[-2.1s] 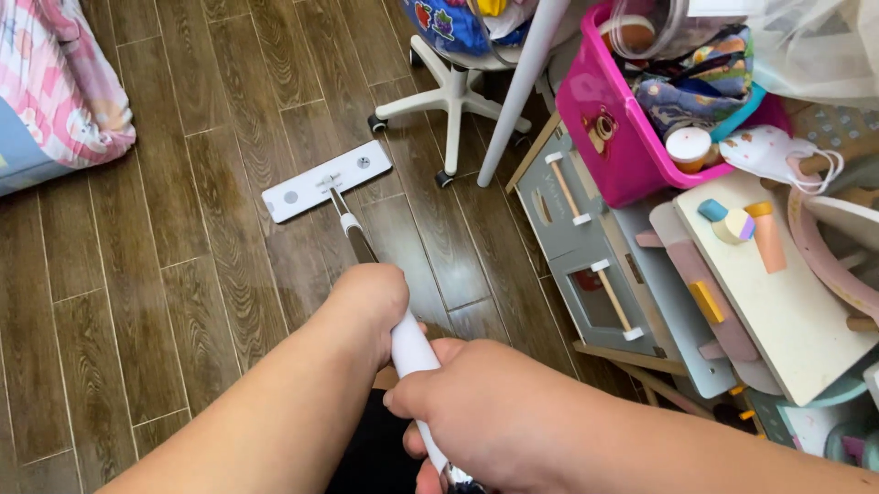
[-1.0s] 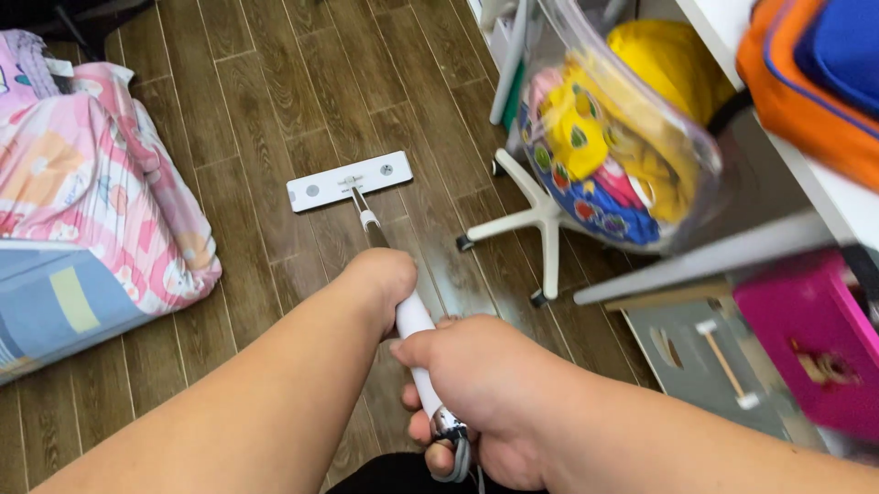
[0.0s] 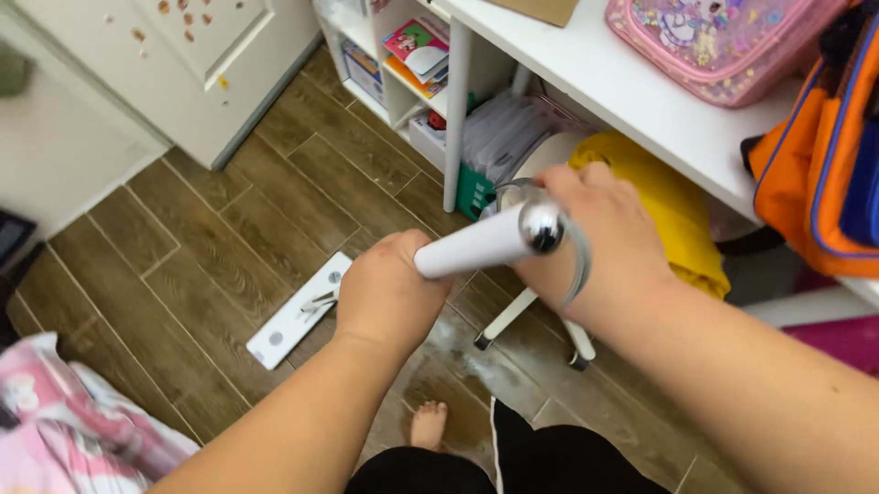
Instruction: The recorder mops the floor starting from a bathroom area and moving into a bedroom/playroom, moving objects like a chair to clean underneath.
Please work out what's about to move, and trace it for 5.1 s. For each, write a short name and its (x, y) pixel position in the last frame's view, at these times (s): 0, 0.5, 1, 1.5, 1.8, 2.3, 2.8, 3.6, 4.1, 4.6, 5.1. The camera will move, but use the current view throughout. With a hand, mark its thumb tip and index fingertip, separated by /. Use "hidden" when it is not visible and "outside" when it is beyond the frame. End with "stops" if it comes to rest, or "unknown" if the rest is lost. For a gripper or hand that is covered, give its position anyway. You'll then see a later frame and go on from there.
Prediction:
white flat mop: (343, 288) (421, 236) (432, 295) (423, 408) (427, 405) (363, 428) (374, 482) outside (582, 433) (575, 366) (590, 396)
clear swivel chair with white wheeled base: (577, 233) (587, 254) (575, 344) (611, 456) outside outside stops
left hand: (447, 270)/(434, 264) (448, 248)/(435, 241) (458, 313)/(442, 304) (455, 434)/(434, 407) (452, 445)/(435, 414) (364, 400)/(379, 393) (430, 484)/(443, 472) (557, 448)/(566, 439) (591, 408)/(600, 415) (583, 356)/(584, 360) (606, 403)/(619, 426)
right hand: (518, 243)/(545, 202) (540, 279)/(586, 266) (524, 460)/(595, 451) outside outside outside outside outside outside (596, 428)/(572, 439) (613, 437)/(583, 427)

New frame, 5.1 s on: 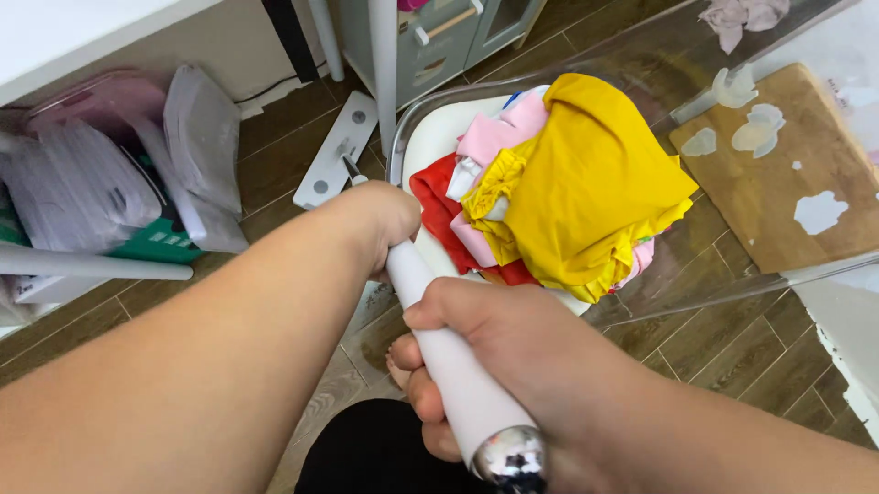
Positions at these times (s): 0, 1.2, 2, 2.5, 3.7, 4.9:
white flat mop: (401, 258) (417, 284) (427, 466) (399, 408) (444, 441) (342, 399)
clear swivel chair with white wheeled base: (570, 206) (570, 206) (570, 206) (585, 209) (482, 220) (306, 175)
left hand: (421, 223)/(445, 217) (440, 287)/(442, 282) (445, 431)/(443, 415) (453, 413)/(439, 402) (445, 417)/(422, 403) (342, 375)/(335, 367)
right hand: (421, 301)/(410, 314) (519, 442)/(517, 444) outside (707, 247)/(706, 181) (715, 312)/(669, 209) (360, 297)/(359, 230)

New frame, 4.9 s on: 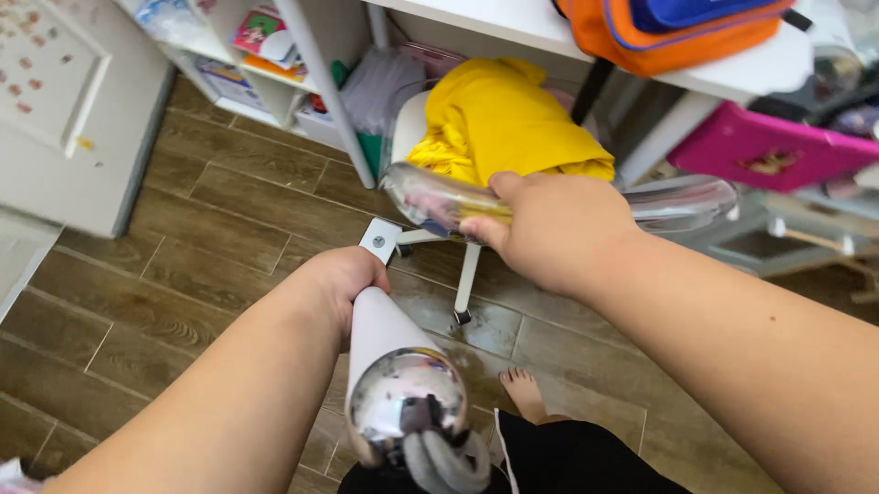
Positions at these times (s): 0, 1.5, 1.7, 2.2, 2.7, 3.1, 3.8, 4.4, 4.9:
white flat mop: (371, 302) (467, 440) (473, 427) (709, 465) outside (764, 455) outside outside outside
clear swivel chair with white wheeled base: (494, 185) (491, 227) stops
left hand: (388, 289)/(389, 282) (464, 413)/(462, 414) (499, 434)/(499, 441) (652, 454)/(647, 448) outside/(747, 489) (725, 444)/(717, 437) outside outside (840, 280)/(823, 278)
right hand: (465, 228)/(503, 204) (567, 483)/outside outside outside outside outside outside outside outside

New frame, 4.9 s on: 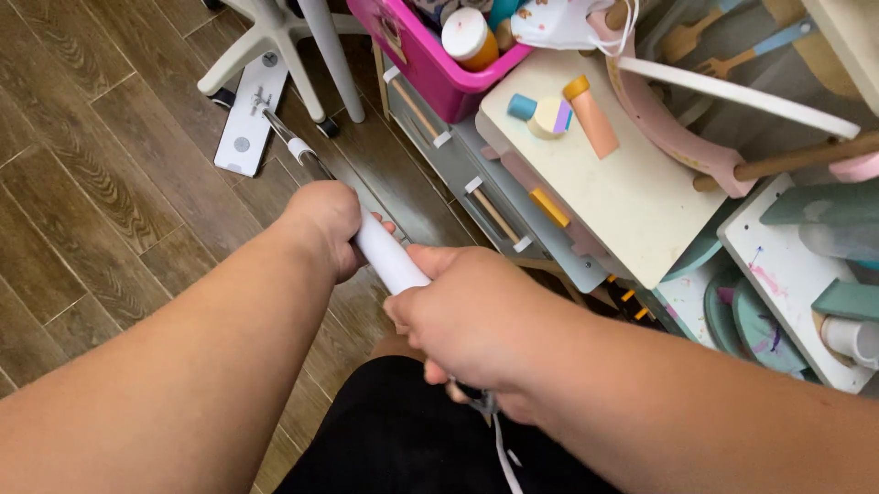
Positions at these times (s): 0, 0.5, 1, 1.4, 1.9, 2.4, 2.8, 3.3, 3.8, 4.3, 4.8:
white flat mop: (315, 167) (355, 240) (433, 462) outside outside outside outside outside (511, 468) outside outside
left hand: (348, 203)/(360, 202) (392, 266)/(404, 262) (461, 424)/(466, 426) outside outside outside outside (569, 467)/(570, 462) (525, 435)/(534, 432) outside outside
right hand: (394, 313)/(383, 277) (465, 405)/(442, 360) outside outside outside outside outside outside outside outside outside

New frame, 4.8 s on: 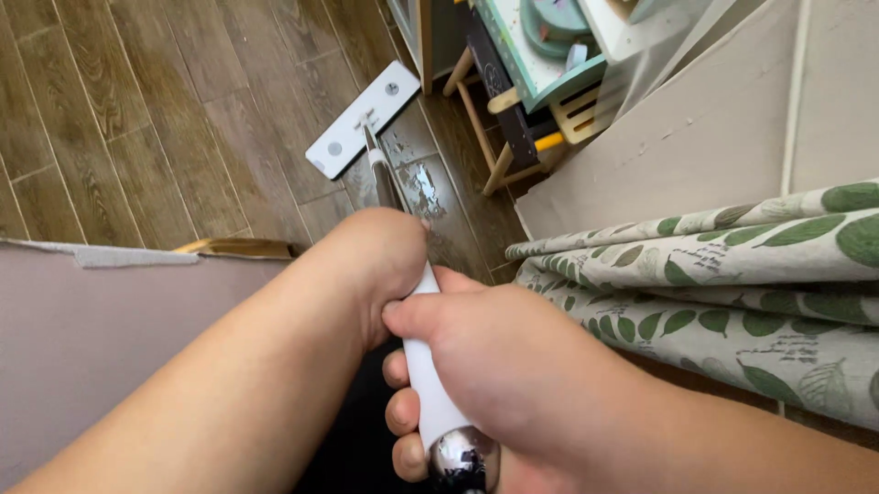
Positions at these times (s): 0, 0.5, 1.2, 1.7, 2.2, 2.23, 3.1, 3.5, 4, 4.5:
white flat mop: (386, 185) (344, 74) outside (380, 88) (257, 137) (244, 135) (95, 137) (217, 136) (410, 181) (360, 133)
left hand: (415, 206)/(433, 228) (390, 142)/(407, 163) (361, 63)/(366, 67) (462, 134)/(459, 135) (348, 152)/(350, 151) (336, 149)/(337, 149) (203, 159)/(221, 166) (316, 157)/(333, 178) (481, 225)/(460, 245) (424, 209)/(428, 225)
right hand: (386, 309)/(386, 306) (364, 165)/(355, 160) (336, 26)/(329, 33) (508, 194)/(467, 176) (402, 191)/(364, 183) (388, 185)/(349, 176) (178, 146)/(178, 160) (313, 172)/(310, 179) (520, 287)/(495, 275) (404, 234)/(387, 237)

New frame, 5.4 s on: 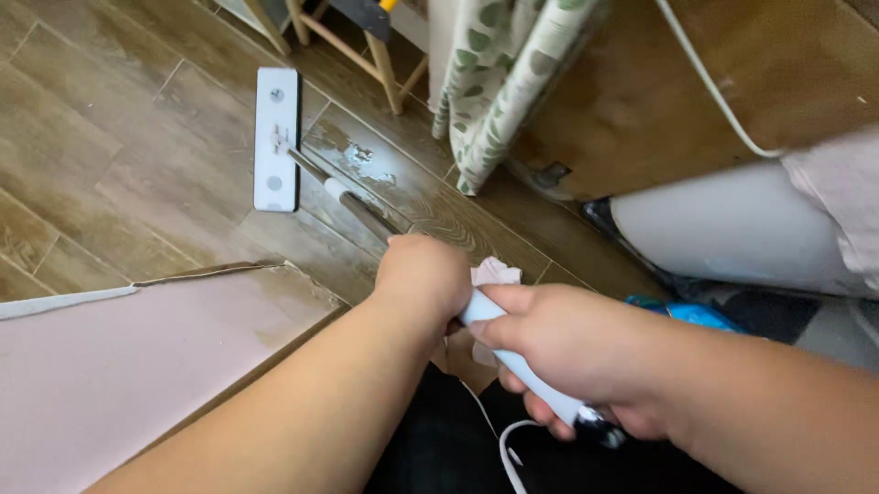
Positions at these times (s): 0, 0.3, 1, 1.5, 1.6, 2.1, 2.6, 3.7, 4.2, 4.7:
white flat mop: (365, 215) (434, 219) (405, 149) (463, 239) (453, 245) (371, 353) outside outside outside outside
left hand: (442, 289)/(437, 281) (466, 290)/(461, 284) (458, 236)/(453, 238) (520, 301)/(501, 316) (508, 313)/(494, 331) (439, 412)/(420, 422) outside outside outside outside
right hand: (478, 325)/(457, 322) (561, 360)/(542, 355) (493, 252)/(474, 241) (533, 386)/(514, 359) (517, 398)/(499, 368) outside outside outside outside outside

